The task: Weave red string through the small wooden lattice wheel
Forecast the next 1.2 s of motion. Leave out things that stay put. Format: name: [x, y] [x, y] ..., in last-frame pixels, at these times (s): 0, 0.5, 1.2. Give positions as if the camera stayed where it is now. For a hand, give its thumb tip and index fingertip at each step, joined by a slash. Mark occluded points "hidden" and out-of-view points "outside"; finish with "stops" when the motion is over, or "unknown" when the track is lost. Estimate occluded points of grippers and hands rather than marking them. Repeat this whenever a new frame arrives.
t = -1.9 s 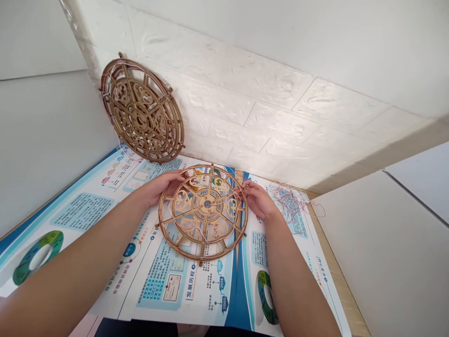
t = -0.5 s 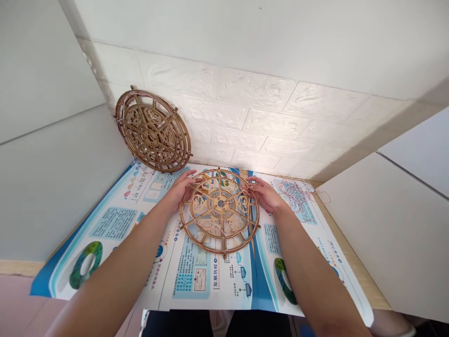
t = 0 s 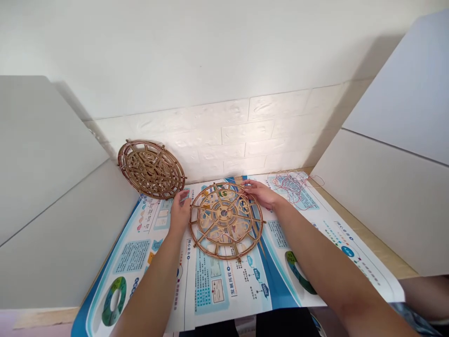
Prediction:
left hand: [189, 199]/[189, 192] [205, 202]/[200, 192] [208, 202]/[200, 193]

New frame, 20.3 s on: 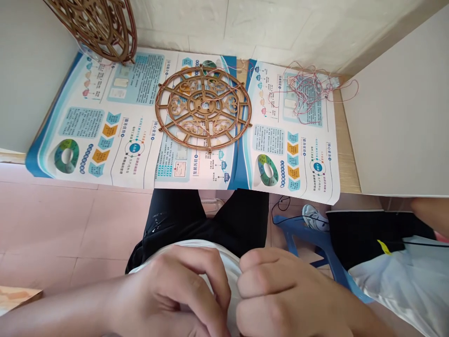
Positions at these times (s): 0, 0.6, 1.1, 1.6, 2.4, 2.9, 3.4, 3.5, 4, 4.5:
small wooden lattice wheel: [203, 108] [203, 108] [203, 108] [203, 108] [203, 108] [203, 108] [207, 105] [211, 94] [221, 100] [220, 102]
left hand: outside outside [208, 268]/[204, 266] [212, 240]/[202, 240] [220, 211]/[216, 224] [152, 166]/[134, 179] [175, 65]/[165, 66] [176, 29]/[176, 51] [191, 47]/[200, 52] [195, 62]/[199, 57]

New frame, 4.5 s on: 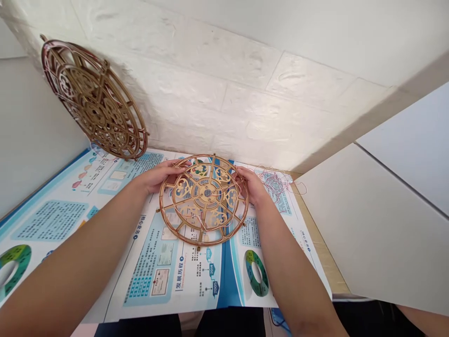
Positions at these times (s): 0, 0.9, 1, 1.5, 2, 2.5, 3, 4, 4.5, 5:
small wooden lattice wheel: [206, 198] [200, 213] stops
left hand: [187, 172]/[191, 165] [190, 176]/[193, 173] [189, 176]/[193, 173] [189, 175]/[194, 173] [189, 174]/[193, 173] [189, 177]/[193, 174] [189, 178]/[194, 174] [186, 179]/[192, 174] stops
right hand: [236, 170]/[234, 171] [227, 175]/[224, 173] [227, 176]/[221, 176] [222, 180]/[214, 180] [221, 181]/[212, 182] stops

